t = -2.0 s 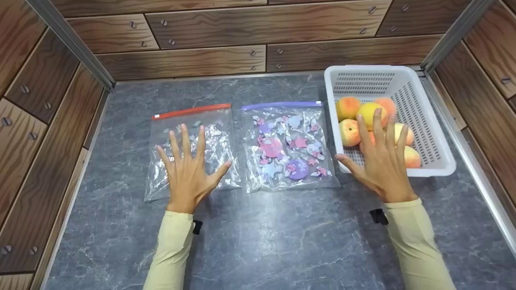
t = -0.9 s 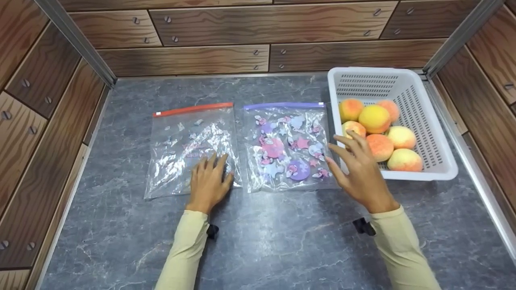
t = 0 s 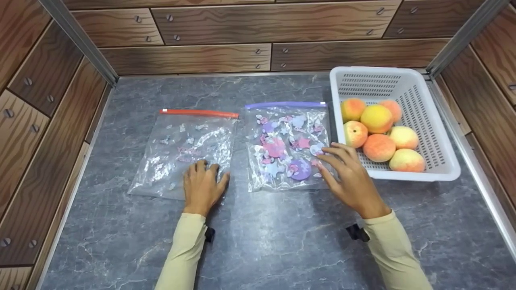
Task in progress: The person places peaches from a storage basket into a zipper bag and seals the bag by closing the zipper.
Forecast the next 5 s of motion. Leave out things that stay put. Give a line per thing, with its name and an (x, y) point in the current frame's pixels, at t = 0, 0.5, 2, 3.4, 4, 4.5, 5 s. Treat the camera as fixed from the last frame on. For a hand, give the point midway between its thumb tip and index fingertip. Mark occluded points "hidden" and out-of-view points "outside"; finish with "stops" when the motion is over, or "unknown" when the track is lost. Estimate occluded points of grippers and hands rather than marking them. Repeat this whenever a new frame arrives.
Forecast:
clear bag with red zipper: (189, 155) (189, 156) (234, 160) (231, 171) (227, 173) (226, 179) (229, 179)
left hand: (232, 172) (228, 177) (248, 193) (281, 160) (278, 166) (277, 175) (277, 180)
right hand: (323, 165) (323, 168) (301, 148) (296, 173) (297, 177) (300, 157) (284, 166)

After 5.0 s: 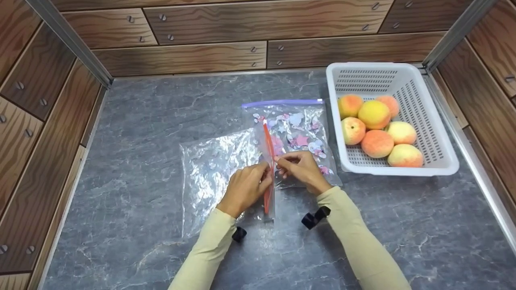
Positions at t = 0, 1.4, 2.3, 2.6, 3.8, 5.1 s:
clear bag with red zipper: (227, 179) (226, 169) (237, 168) (237, 169) (237, 167) (234, 170)
left hand: (276, 179) (264, 160) (218, 169) (220, 170) (251, 161) (255, 163)
right hand: (282, 164) (284, 160) (298, 160) (298, 162) (293, 161) (354, 101)

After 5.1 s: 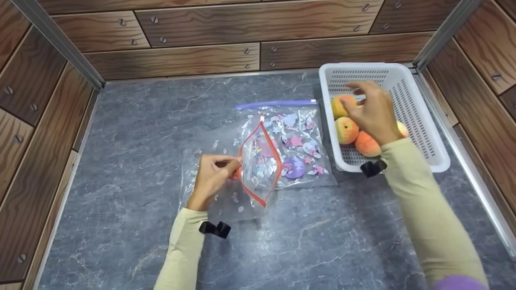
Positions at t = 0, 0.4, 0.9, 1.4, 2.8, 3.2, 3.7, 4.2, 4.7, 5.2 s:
pale yellow and red peach: (347, 130) (347, 130) (346, 131) (345, 131) (316, 116) (289, 131) (270, 148) (266, 151) (234, 175) (234, 175)
right hand: (347, 101) (347, 118) (345, 134) (344, 137) (324, 120) (302, 136) (281, 151) (277, 153) (280, 147) (308, 125)

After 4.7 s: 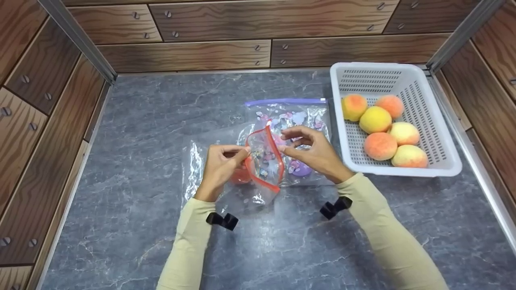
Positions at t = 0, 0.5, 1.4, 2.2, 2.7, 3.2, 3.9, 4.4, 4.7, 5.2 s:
yellow peach: (375, 120) (375, 120) (375, 120) (373, 118) (372, 119) (375, 117) (372, 99) (334, 106) (313, 120) (284, 145)
right hand: (289, 145) (318, 123) (375, 104) (375, 121) (375, 124) (380, 120) (380, 102) (346, 110) (326, 125) (300, 147)

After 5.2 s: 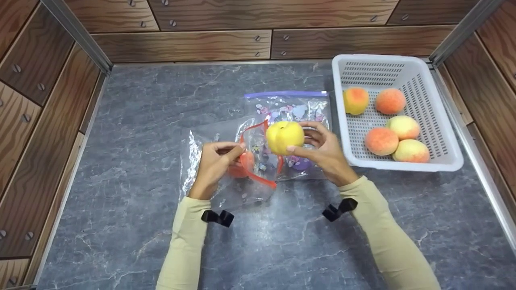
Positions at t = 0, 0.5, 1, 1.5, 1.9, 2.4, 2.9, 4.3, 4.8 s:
yellow peach: (285, 138) (276, 147) (263, 162) stops
right hand: (300, 141) (290, 149) (291, 146) (316, 124) (349, 96) (372, 99) (375, 126) (376, 146) (374, 145)

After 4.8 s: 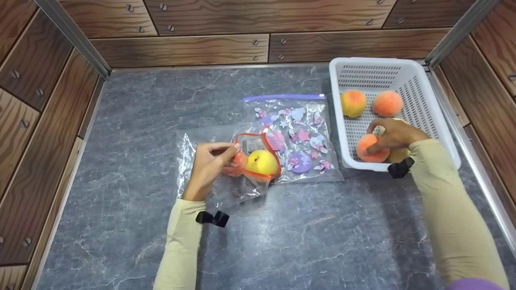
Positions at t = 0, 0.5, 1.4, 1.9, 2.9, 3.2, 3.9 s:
orange-pink peach: (373, 148) (369, 119) (294, 127) (276, 136) (265, 146) (250, 150) (250, 150)
right hand: (372, 147) (373, 120) (306, 128) (288, 136) (275, 144) (277, 141) (290, 147)

